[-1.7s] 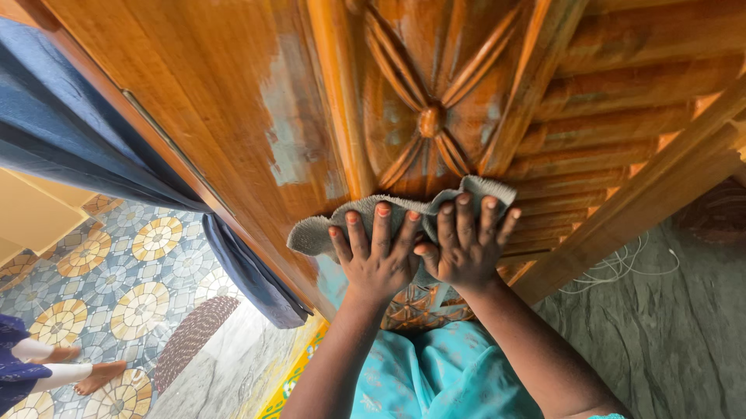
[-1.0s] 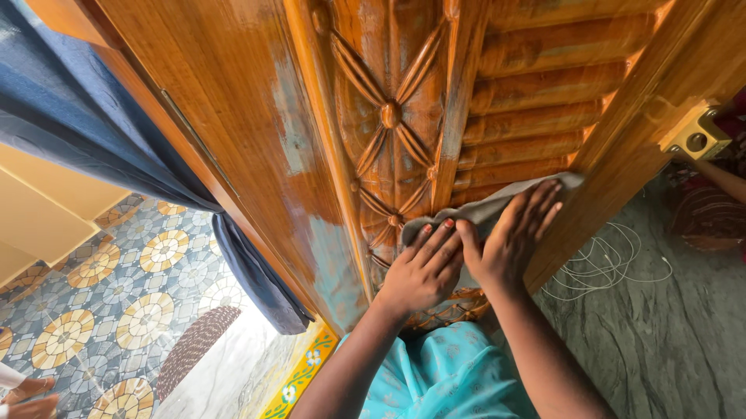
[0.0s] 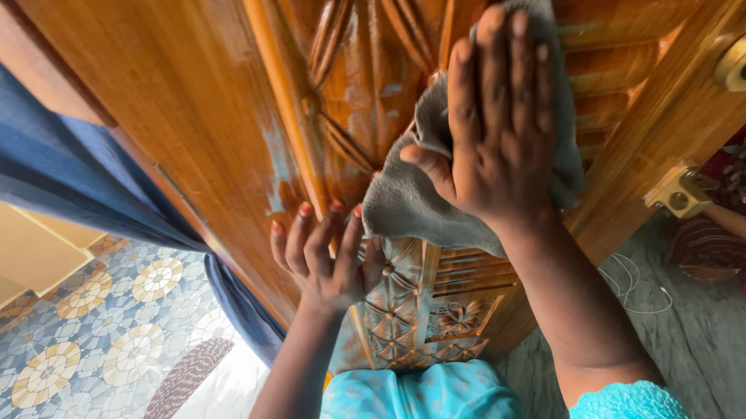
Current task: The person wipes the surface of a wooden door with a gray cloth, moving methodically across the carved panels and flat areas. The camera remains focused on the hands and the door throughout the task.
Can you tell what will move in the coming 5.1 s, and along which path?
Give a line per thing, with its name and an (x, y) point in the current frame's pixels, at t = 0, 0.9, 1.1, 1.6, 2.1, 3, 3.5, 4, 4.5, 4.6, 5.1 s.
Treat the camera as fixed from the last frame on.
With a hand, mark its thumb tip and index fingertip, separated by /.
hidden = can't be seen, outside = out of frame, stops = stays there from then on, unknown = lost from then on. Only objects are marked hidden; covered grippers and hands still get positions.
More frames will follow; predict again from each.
gray cleaning cloth: (478, 157) (483, 147) (437, 142) (448, 145) (583, 135) (524, 125) (631, 139) (497, 166) (602, 177) (596, 187) (480, 208)
left hand: (374, 237)/(355, 206) (383, 196)/(349, 149) (363, 193)/(333, 152) (369, 195)/(338, 159) (372, 191)/(338, 160) (374, 193)/(338, 161) (380, 198)/(341, 154) (377, 205)/(342, 164) (377, 214)/(345, 176) (379, 221)/(348, 182) (378, 229)/(352, 188)
right hand: (409, 151)/(466, 43) (460, 92)/(576, 27) (386, 117)/(472, 31) (399, 138)/(458, 48) (598, 95)/(703, 50) (451, 119)/(508, 31) (588, 123)/(672, 57) (410, 181)/(453, 111) (523, 183)/(616, 132) (523, 190)/(617, 147) (407, 223)/(453, 172)

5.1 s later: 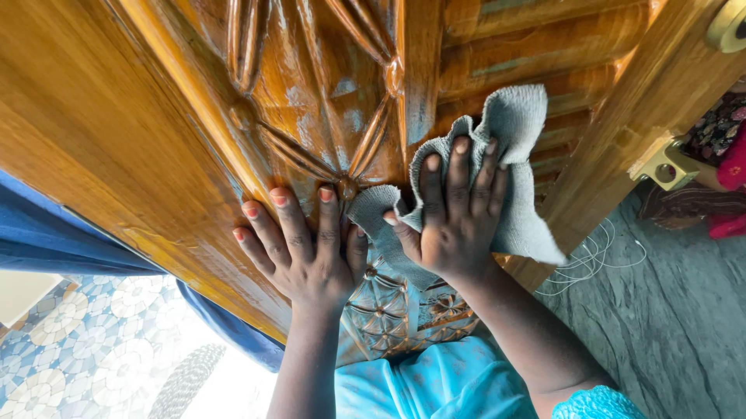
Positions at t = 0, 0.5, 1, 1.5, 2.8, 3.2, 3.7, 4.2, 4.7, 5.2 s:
gray cleaning cloth: (469, 192) (549, 165) (551, 190) (461, 229) (459, 238) (508, 235) (517, 241) (442, 262) (547, 237) (485, 249)
left hand: (359, 227)/(324, 185) (365, 220)/(333, 186) (369, 221)/(339, 187) (362, 219)/(330, 183) (375, 281)/(354, 264) (375, 280)/(351, 263) (376, 277)/(353, 262) (374, 284)/(353, 264) (379, 279)/(356, 261) (378, 279)/(357, 260)
right hand: (391, 216)/(435, 155) (487, 180)/(556, 115) (511, 193)/(560, 162) (398, 248)/(437, 201) (394, 262)/(442, 220) (445, 252)/(488, 212) (465, 251)/(490, 219) (404, 282)/(415, 251) (506, 252)/(536, 221) (437, 268)/(471, 236)

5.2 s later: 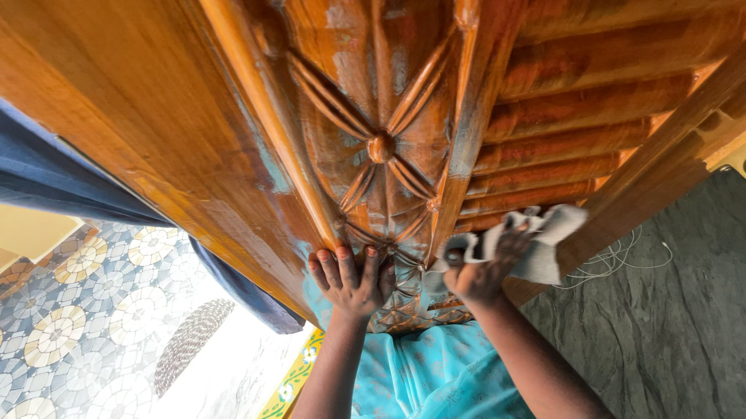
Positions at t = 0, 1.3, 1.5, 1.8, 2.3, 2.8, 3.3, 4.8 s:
gray cleaning cloth: (513, 244) (560, 208) (462, 204) (339, 193) (349, 137) (603, 106) (708, 104) (436, 124)
left hand: (391, 265)/(371, 244) (363, 220)/(337, 184) (341, 261)/(294, 201) (301, 312)/(239, 233) (295, 300)/(223, 226) (308, 246)/(240, 188) (352, 160)/(298, 102) (243, 213)/(155, 134)
right hand: (456, 260)/(499, 230) (483, 218)/(569, 167) (388, 227)/(447, 169) (302, 235)/(294, 187) (270, 217)/(260, 113) (535, 97)/outside (666, 95)/outside (380, 135)/(436, 2)

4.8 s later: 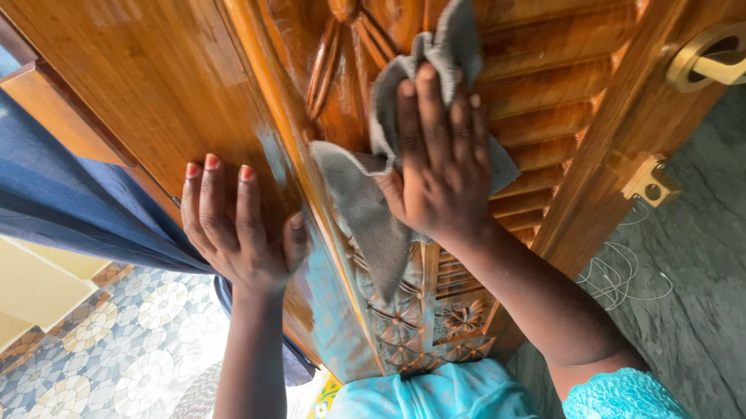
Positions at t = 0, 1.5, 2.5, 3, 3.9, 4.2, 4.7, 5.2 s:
gray cleaning cloth: (414, 157) (581, 206) (466, 191) (579, 201) (539, 239) (552, 242) (500, 261) (563, 256)
left hand: (293, 216)/(244, 169) (410, 215)/(381, 175) (407, 273)/(364, 234) (402, 268)/(365, 229) (403, 277)/(365, 227) (403, 274)/(365, 227) (399, 289)/(374, 259) (397, 290)/(374, 259)
right hand: (379, 166)/(408, 88) (519, 206)/(598, 150) (384, 211)/(419, 146) (524, 194)/(562, 149) (479, 239)/(494, 201) (516, 231)/(561, 204) (442, 263)/(468, 227) (539, 249)/(580, 223)

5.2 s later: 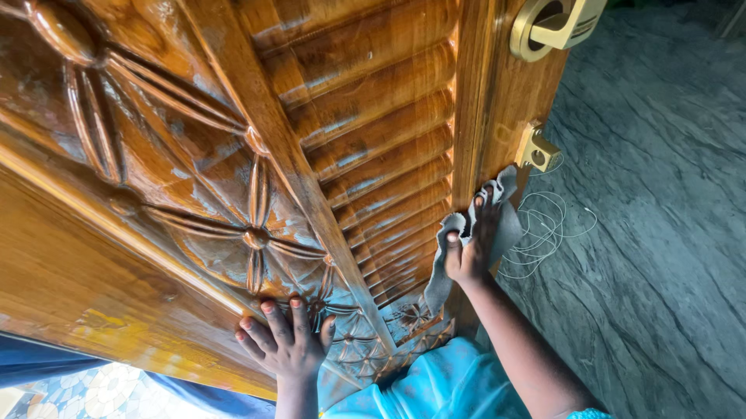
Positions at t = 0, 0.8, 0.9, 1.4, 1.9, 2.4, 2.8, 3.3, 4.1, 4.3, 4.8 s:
gray cleaning cloth: (476, 235) (382, 292) (411, 274) (448, 255) (365, 305) (408, 270) (352, 296) (327, 308) (261, 313) (238, 312) (268, 358)
left hand: (331, 318)/(294, 297) (334, 332)/(293, 302) (334, 333)/(293, 303) (332, 329)/(293, 300) (332, 346)/(288, 314) (327, 348)/(276, 325) (318, 355)/(263, 336) (252, 326)/(250, 311) (325, 279)/(231, 291) (305, 277)/(197, 283) (325, 332)/(258, 320)
right hand: (453, 235)/(481, 200) (352, 313)/(345, 278) (377, 294)/(376, 259) (421, 260)/(446, 225) (329, 321)/(328, 291) (376, 277)/(416, 229) (314, 311)/(340, 265) (321, 318)/(314, 288) (341, 303)/(337, 272) (338, 300)/(348, 258) (346, 306)/(351, 254)

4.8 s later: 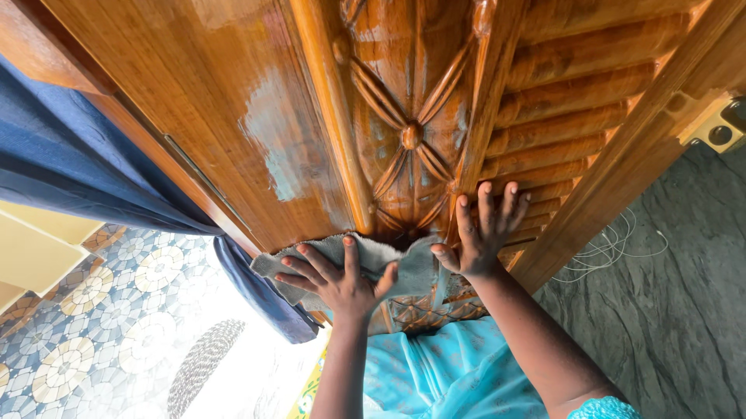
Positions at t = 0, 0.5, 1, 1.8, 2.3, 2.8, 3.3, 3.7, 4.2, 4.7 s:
gray cleaning cloth: (344, 274) (339, 227) (298, 203) (299, 108) (421, 73) (631, 18) (514, 39) (332, 69) (304, 175) (358, 204)
left hand: (399, 268)/(347, 235) (413, 206)/(333, 177) (391, 176)/(299, 132) (409, 72)/(269, 14) (493, 14)/outside outside outside (414, 0)/outside (380, 124)/(218, 109) (420, 165)/(311, 154)
right hand: (437, 248)/(463, 196) (447, 246)/(464, 192) (438, 208)/(472, 149) (454, 110)/outside (672, 54)/outside outside (682, 81)/outside (453, 136)/(501, 39) (445, 143)/(482, 54) (455, 172)/(475, 97)

